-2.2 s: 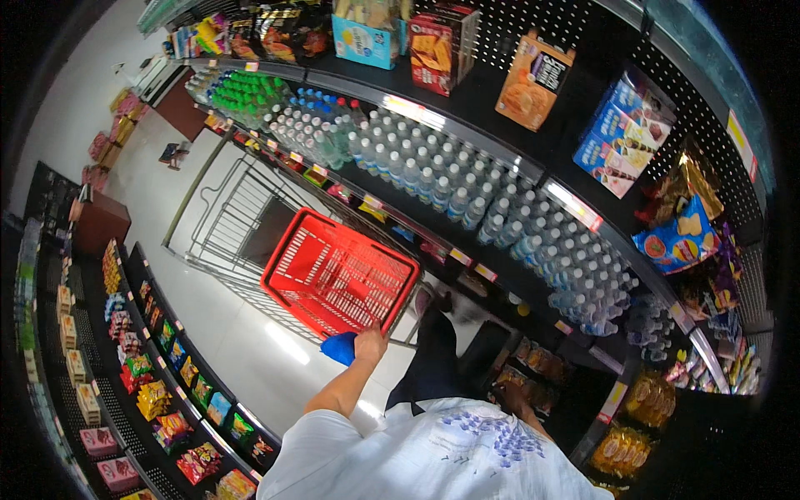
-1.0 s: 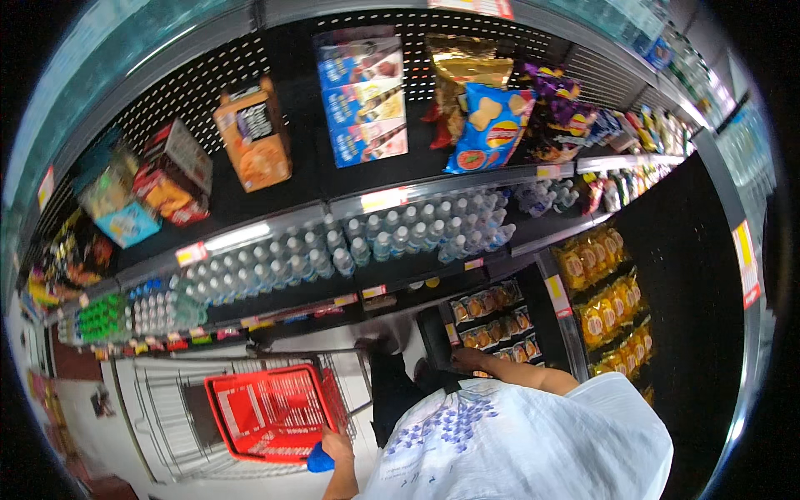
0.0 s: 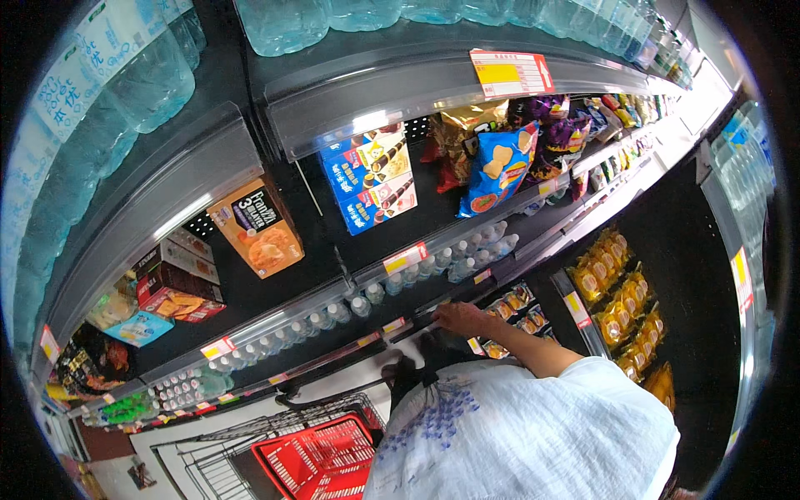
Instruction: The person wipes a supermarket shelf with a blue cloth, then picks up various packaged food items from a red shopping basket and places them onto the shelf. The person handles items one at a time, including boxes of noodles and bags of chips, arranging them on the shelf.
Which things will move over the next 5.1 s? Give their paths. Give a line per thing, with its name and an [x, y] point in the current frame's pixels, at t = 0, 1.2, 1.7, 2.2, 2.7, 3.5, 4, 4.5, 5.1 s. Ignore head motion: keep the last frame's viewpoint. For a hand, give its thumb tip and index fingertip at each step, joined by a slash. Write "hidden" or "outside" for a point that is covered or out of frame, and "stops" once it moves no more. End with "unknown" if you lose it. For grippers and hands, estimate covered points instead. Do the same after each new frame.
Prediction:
blue wafer roll box: [372, 185] [376, 191] [396, 180] [355, 330] [284, 494] [355, 463] [366, 463] [359, 462] [359, 462]
left hand: [369, 431]/[353, 432] [358, 205]/[315, 187] [377, 221]/[334, 199] [358, 374]/[315, 342] outside [361, 472]/[360, 478] [373, 470]/[371, 483] [344, 456]/[339, 460] [365, 248]/[341, 224]
right hand: [436, 323]/[435, 316] [402, 174]/[411, 142] [414, 198]/[416, 171] [408, 295]/[396, 267] [332, 398]/[306, 392] [378, 363]/[367, 354] [386, 352]/[377, 344] [406, 288]/[398, 273] [419, 207]/[426, 166]

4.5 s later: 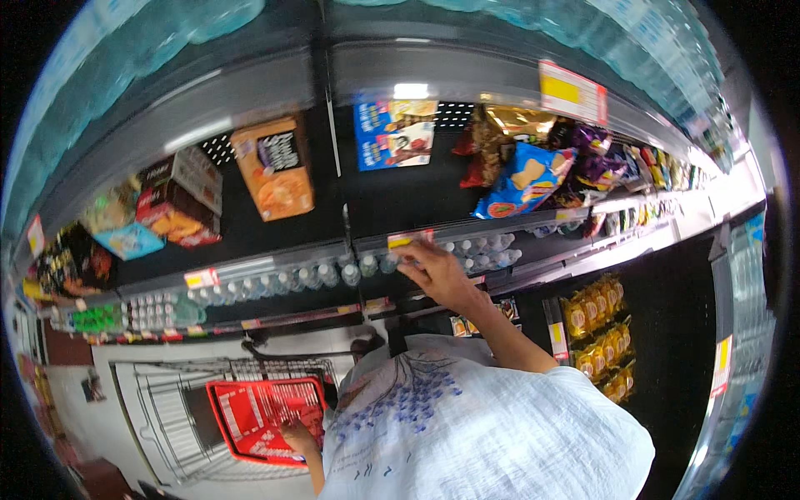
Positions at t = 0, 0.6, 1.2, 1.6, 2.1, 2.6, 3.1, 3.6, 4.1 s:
blue wafer roll box: [395, 131] [395, 131] [399, 164] [357, 233] [242, 409] [299, 434] [304, 422] stops
left hand: [294, 417]/[288, 419] [376, 218]/[359, 188] [364, 140]/[347, 130] [310, 246]/[273, 213] [232, 426]/[221, 420] [293, 440]/[279, 459] [308, 429]/[304, 433] [272, 373]/[273, 370] [458, 219]/[456, 181]
right hand: [403, 269]/[400, 252] [441, 194]/[458, 157] [418, 133]/[420, 129] [398, 214]/[392, 196] [305, 324]/[288, 312] [338, 334]/[327, 325] [364, 323]/[358, 315] [414, 275]/[411, 259] [527, 220]/[545, 203]

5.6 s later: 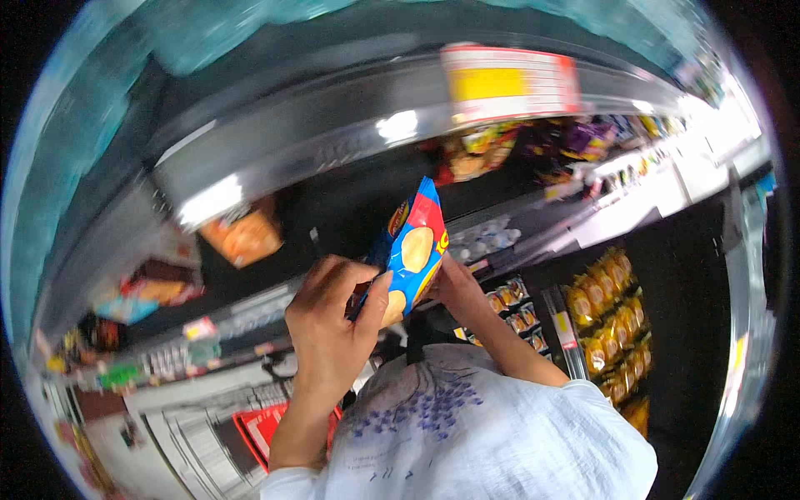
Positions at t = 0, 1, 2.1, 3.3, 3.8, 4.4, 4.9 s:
blue chip bag: [410, 254] [276, 454] [293, 450] hidden hidden [294, 457] [294, 457]
gold snack bag: [475, 152] [475, 152] [475, 152] [469, 157] [476, 162] [277, 382] [262, 454]
left hand: [385, 281]/[369, 283] [277, 460]/[286, 466] [287, 450]/[283, 447] [465, 141]/[439, 109] [487, 128]/[468, 117] [280, 397]/[268, 389] [254, 465]/[256, 464]
right hand: [446, 252]/[420, 249] [351, 334]/[348, 334] [363, 335]/[360, 332] [489, 169]/[493, 154] [491, 183]/[492, 169] [380, 281]/[367, 269] [353, 326]/[347, 323]

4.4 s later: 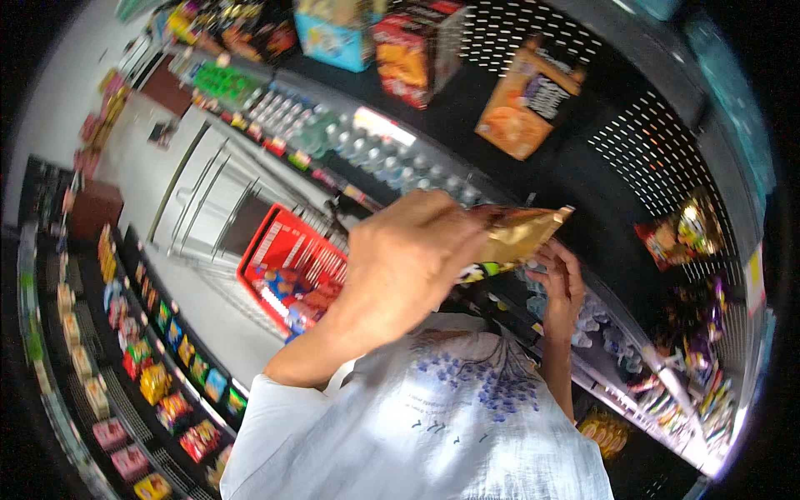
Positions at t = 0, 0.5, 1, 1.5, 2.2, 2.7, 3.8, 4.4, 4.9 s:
gold snack bag: [510, 237] [274, 255] [289, 271] [293, 269] [299, 257] stops
gold snack bag: [682, 232] [682, 232] [682, 232] [682, 232] [682, 232] hidden [584, 237] [383, 242] [262, 249]
left hand: [471, 246]/[470, 229] [257, 254]/[258, 255] [278, 272]/[277, 276] [281, 278]/[279, 281] [365, 228]/[370, 224] [531, 239]/[534, 237] [551, 208]/[551, 166] [345, 236]/[348, 229] [245, 251]/[248, 251]
right hand: [557, 262]/[553, 245] [491, 263]/[485, 256] [492, 292]/[490, 283] [497, 293]/[495, 284] [615, 284]/[625, 275] [675, 249]/[678, 247] [561, 301]/[581, 240] [426, 279]/[426, 214] [433, 263]/[431, 228]

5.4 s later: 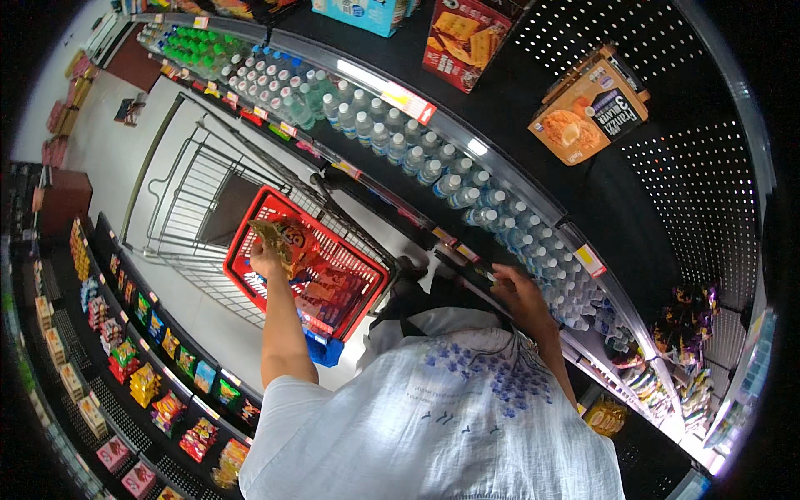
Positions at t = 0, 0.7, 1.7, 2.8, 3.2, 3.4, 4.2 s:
blue cloth: [324, 350] [324, 350] [302, 325] [604, 240] [627, 274] [637, 299] hidden
left hand: [263, 239]/[264, 241] [283, 328]/[264, 333] [287, 312]/[278, 304] [504, 293]/[513, 286] [528, 276]/[536, 273] [539, 269]/[546, 265] [538, 266]/[577, 235]
right hand: [495, 288]/[496, 265] [478, 285]/[477, 263] [450, 289]/[446, 267] [558, 239]/[572, 217] [591, 272]/[604, 255] [613, 296]/[627, 282] [635, 239]/[644, 234]

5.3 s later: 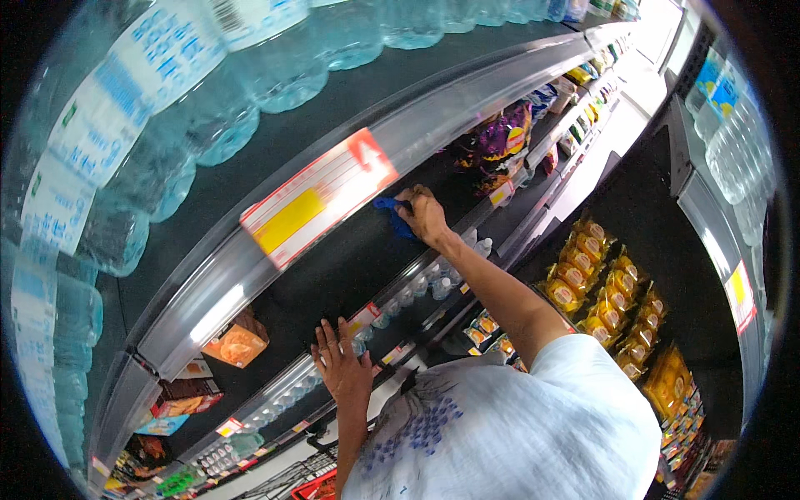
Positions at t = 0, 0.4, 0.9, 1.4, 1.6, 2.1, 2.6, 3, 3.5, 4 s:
blue cloth: [395, 214] hidden hidden hidden hidden hidden hidden hidden hidden [299, 299]
left hand: [366, 354]/[339, 321] [363, 358]/[335, 323] [364, 360]/[336, 326] [365, 358]/[339, 324] [367, 356]/[340, 323] [333, 374]/[298, 356] [337, 381]/[297, 359] [339, 381]/[297, 358] [339, 381]/[296, 360] [334, 377]/[293, 360]
right hand: [398, 208]/[397, 200] [381, 109]/[383, 106] [364, 150]/[364, 148] [335, 169]/[337, 165] [327, 179]/[330, 175] [288, 218]/[291, 212] [259, 240]/[263, 234] [262, 257]/[265, 249] [308, 255]/[311, 246] [311, 296]/[298, 292]

